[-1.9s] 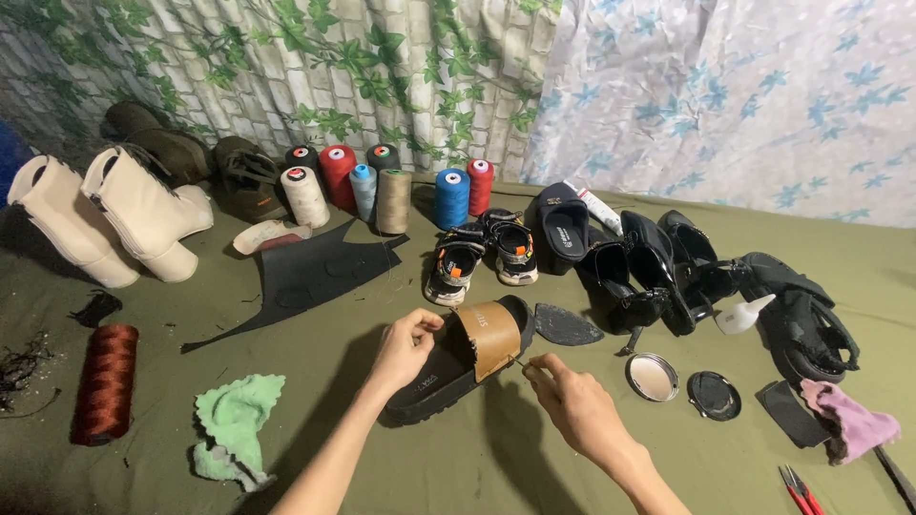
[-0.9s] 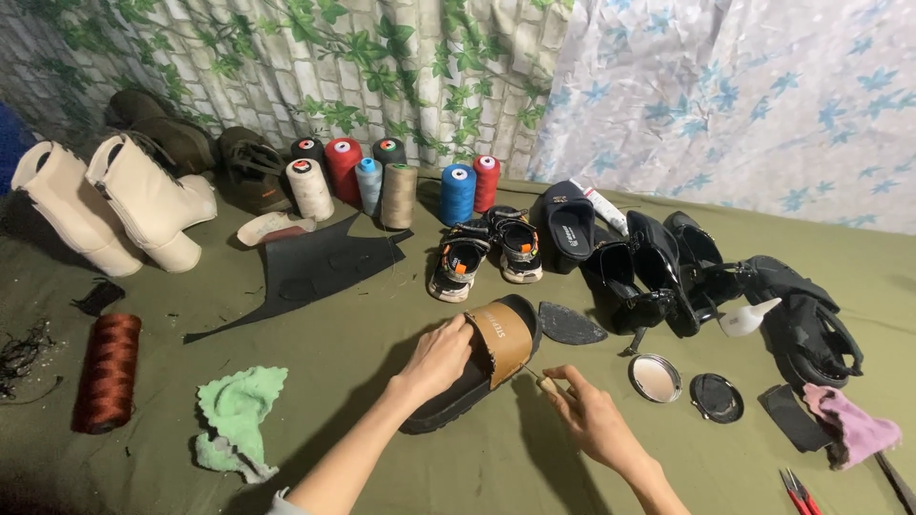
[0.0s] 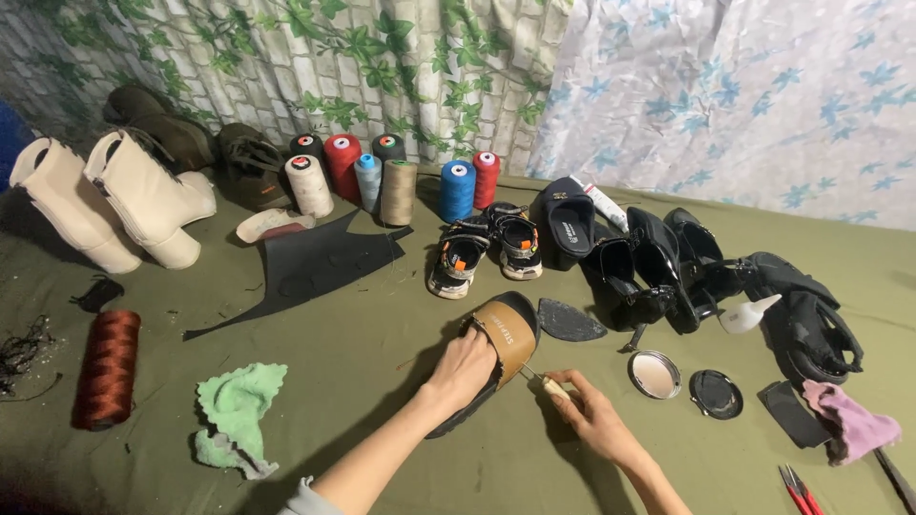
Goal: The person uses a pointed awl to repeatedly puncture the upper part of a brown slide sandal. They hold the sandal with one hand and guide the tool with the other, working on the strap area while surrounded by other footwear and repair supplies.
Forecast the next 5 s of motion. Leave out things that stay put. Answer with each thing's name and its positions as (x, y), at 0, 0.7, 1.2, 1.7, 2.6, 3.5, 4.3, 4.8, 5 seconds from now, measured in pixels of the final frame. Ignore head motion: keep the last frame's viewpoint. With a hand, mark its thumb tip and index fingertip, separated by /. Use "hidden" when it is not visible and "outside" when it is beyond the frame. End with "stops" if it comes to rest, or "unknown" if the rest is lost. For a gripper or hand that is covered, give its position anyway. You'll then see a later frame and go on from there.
brown-strap slide sandal with black sole: (487, 358) (473, 348) (477, 341) (474, 338) (475, 337) (472, 349) (479, 355) (493, 379) (498, 390)
wooden-handled awl: (552, 386) (539, 367) (524, 353) (530, 342) (527, 342) (537, 362) (541, 374) (556, 384) (562, 393)
left hand: (474, 353)/(480, 358) (469, 342)/(449, 347) (497, 340)/(490, 340) (492, 331)/(482, 337) (491, 330)/(448, 333) (473, 345)/(468, 345) (474, 346)/(468, 346) (499, 344)/(502, 351) (525, 361)/(530, 353)
right hand: (557, 396)/(546, 383) (536, 379)/(536, 364) (525, 365)/(527, 356) (530, 340)/(529, 345) (523, 336)/(532, 346) (534, 359)/(527, 375) (527, 376)/(542, 386) (548, 385)/(569, 405) (544, 394)/(578, 411)

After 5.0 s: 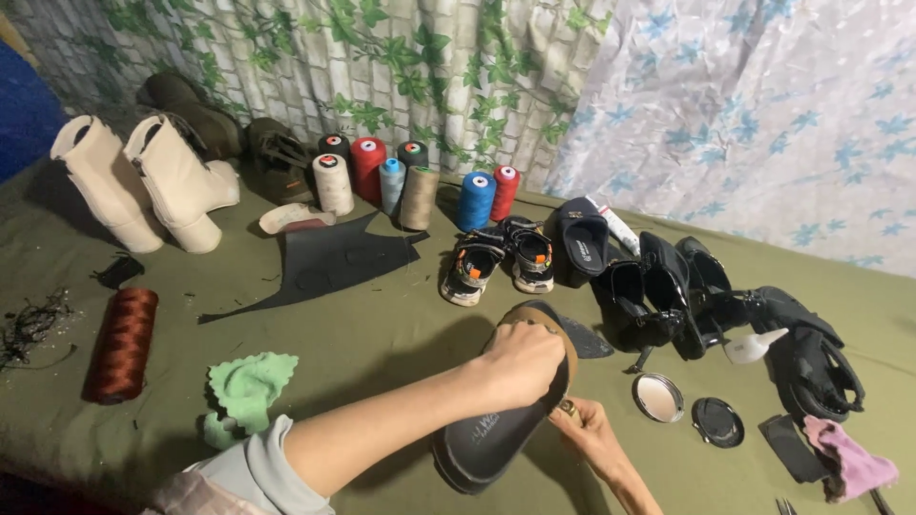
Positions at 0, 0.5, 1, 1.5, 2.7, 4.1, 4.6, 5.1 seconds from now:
brown-strap slide sandal with black sole: (507, 401) (508, 395) (509, 391) (512, 390) (531, 378) (501, 350) stops
wooden-handled awl: (568, 409) (568, 406) (569, 401) (580, 404) (579, 407) (535, 398) (534, 404) (534, 408)
left hand: (536, 374)/(540, 366) (531, 359)/(540, 360) (529, 359)/(535, 360) (523, 368)/(520, 370) (544, 360)/(544, 371) (522, 328)/(497, 358) (519, 330)/(506, 355) (516, 327)/(508, 352)
right hand: (550, 409)/(582, 428) (548, 408)/(585, 426) (550, 406)/(584, 425) (559, 410)/(596, 426) (559, 418)/(591, 440) (539, 392)/(519, 405) (529, 417)/(537, 431) (538, 406)/(526, 430)

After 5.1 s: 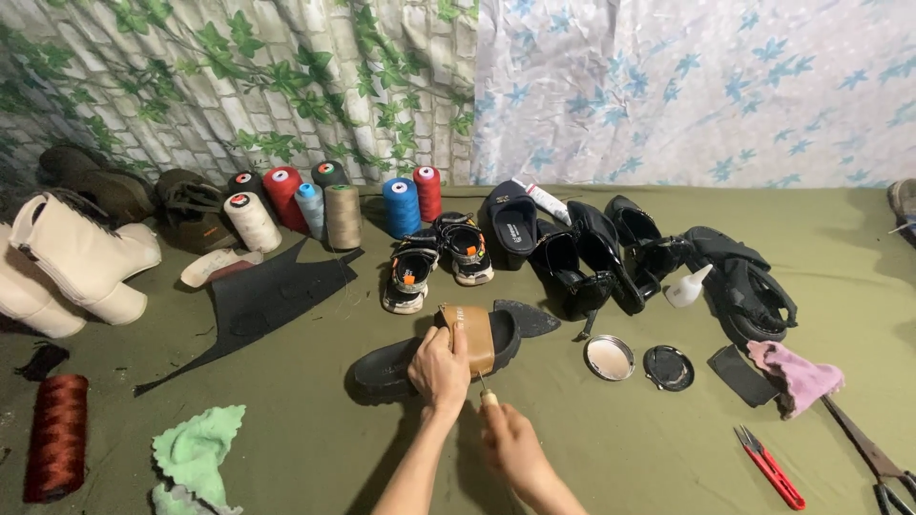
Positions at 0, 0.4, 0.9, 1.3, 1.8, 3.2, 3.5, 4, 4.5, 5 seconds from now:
brown-strap slide sandal with black sole: (447, 353) (445, 354) (447, 354) (444, 345) (418, 316) (421, 308) (428, 319) (430, 345) (422, 349) (430, 345)
wooden-handled awl: (488, 399) (492, 404) (494, 406) (491, 394) (473, 344) (513, 363) (526, 359) (490, 344) (496, 340) (518, 359)
left hand: (455, 325)/(454, 351) (456, 326)/(455, 352) (457, 328)/(454, 351) (451, 314)/(449, 337) (420, 281)/(418, 295) (416, 273)/(415, 296) (430, 285)/(426, 309) (445, 315)/(431, 342) (363, 329)/(376, 321) (414, 353)/(420, 344)
right hand: (491, 397)/(485, 422) (491, 409)/(499, 433) (492, 423)/(503, 433) (496, 397)/(478, 412) (476, 358)/(490, 366) (516, 358)/(504, 387) (524, 368)/(520, 378) (475, 351)/(479, 337) (482, 347)/(481, 342) (508, 369)/(503, 359)

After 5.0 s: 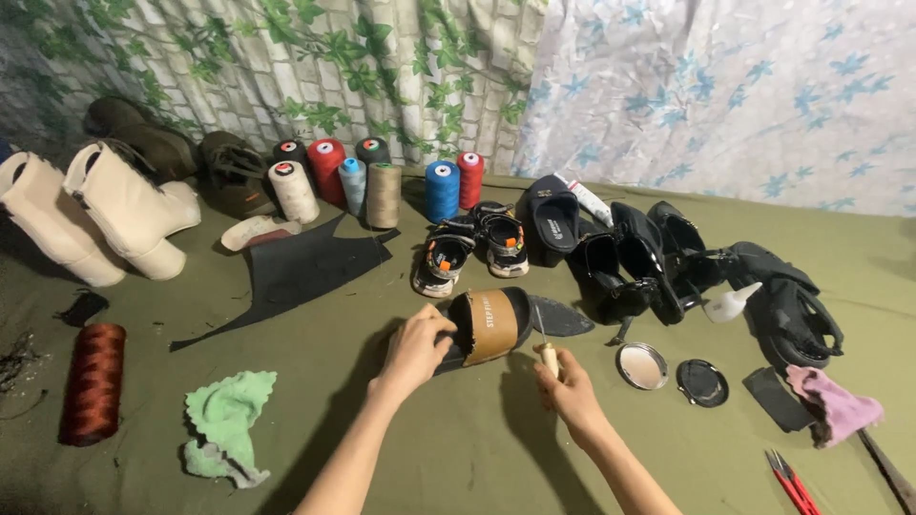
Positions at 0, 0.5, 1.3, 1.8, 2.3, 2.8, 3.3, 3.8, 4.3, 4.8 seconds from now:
brown-strap slide sandal with black sole: (462, 333) (461, 331) (463, 331) (458, 316) (456, 309) (457, 306) (458, 306) (454, 305) (456, 304) (458, 299)
wooden-handled awl: (550, 356) (536, 395) (529, 401) (528, 371) (520, 343) (519, 339) (513, 334) (507, 319) (506, 312) (504, 307)
left hand: (446, 339)/(452, 331) (431, 344)/(446, 341) (484, 351)/(470, 348) (467, 306)/(452, 324) (461, 285)/(442, 312) (462, 282)/(446, 303) (457, 280)/(436, 305) (446, 274)/(433, 302) (444, 272)/(441, 297) (446, 271)/(442, 295)
right hand: (540, 366)/(534, 355) (532, 407)/(526, 402) (525, 412)/(519, 402) (526, 382)/(523, 364) (519, 355)/(518, 333) (522, 353)/(520, 330) (518, 349)/(521, 344) (515, 334)/(521, 334) (511, 326)/(516, 325) (510, 312)/(516, 321)

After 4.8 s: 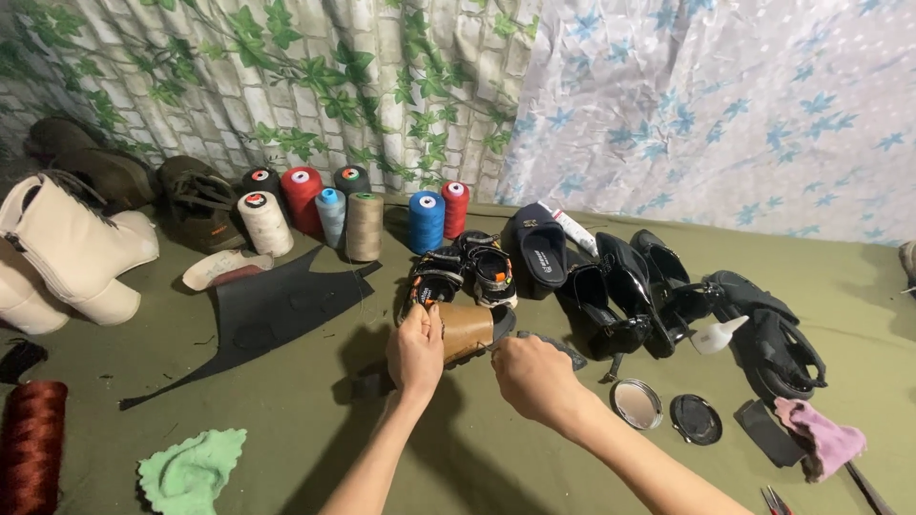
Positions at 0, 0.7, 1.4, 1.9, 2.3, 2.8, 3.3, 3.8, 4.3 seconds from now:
brown-strap slide sandal with black sole: (447, 339) (445, 336) (449, 363) (450, 366) (452, 374) (460, 389) (459, 393) (453, 391) (446, 384)
wooden-handled awl: (498, 351) (494, 343) (508, 383) (505, 389) (510, 411) (520, 419) (518, 421) (515, 419) (504, 404)
left hand: (432, 308)/(429, 335) (435, 307)/(423, 333) (452, 338)/(439, 368) (455, 341)/(439, 372) (452, 355)/(430, 378) (459, 388)/(465, 354) (451, 407)/(442, 401) (452, 399)/(451, 393) (437, 383)/(420, 389)
right hand: (506, 357)/(511, 365) (503, 347)/(510, 361) (505, 383)/(527, 406) (507, 387)/(496, 410) (497, 417)/(514, 431) (500, 423)/(536, 437) (497, 425)/(535, 436) (497, 426)/(516, 441) (504, 406)/(504, 360)

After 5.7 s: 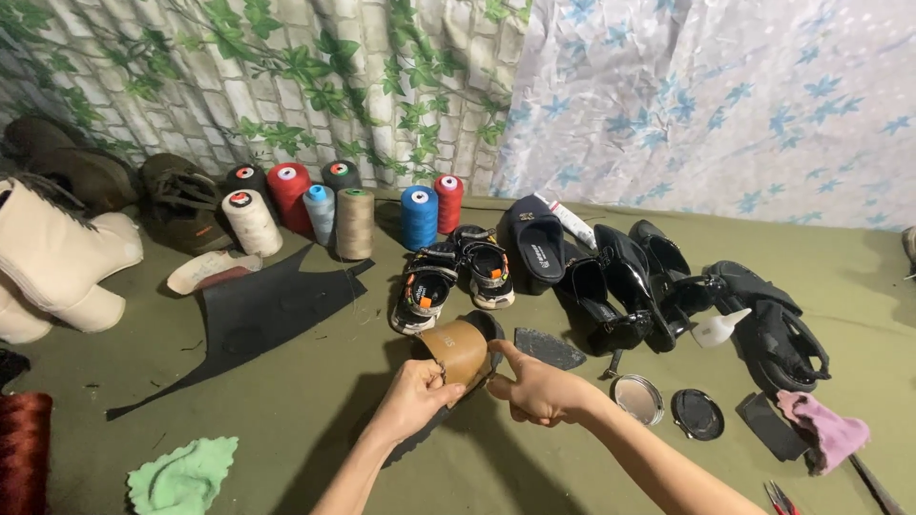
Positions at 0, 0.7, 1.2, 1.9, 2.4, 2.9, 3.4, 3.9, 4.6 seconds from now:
brown-strap slide sandal with black sole: (442, 375) (434, 389) (445, 382) (452, 397) (456, 393) (457, 388) (445, 388) stops
wooden-handled awl: (494, 379) (502, 426) (505, 422) (508, 383) (512, 392) (518, 402) (509, 418) stops
left hand: (460, 389)/(421, 389) (460, 424)/(432, 420) (467, 396)/(453, 406) (471, 373)/(446, 393) (486, 381)/(486, 386) (497, 402)/(475, 413) (481, 406)/(477, 402) (483, 405)/(467, 418) (485, 399)/(465, 416)
right hand: (487, 383)/(486, 353) (503, 437)/(495, 384) (503, 440)/(504, 360) (506, 377)/(537, 396) (525, 381)/(526, 397) (523, 400)/(516, 408) (515, 431)/(500, 404) (517, 415)/(514, 420) (523, 409)/(496, 416)

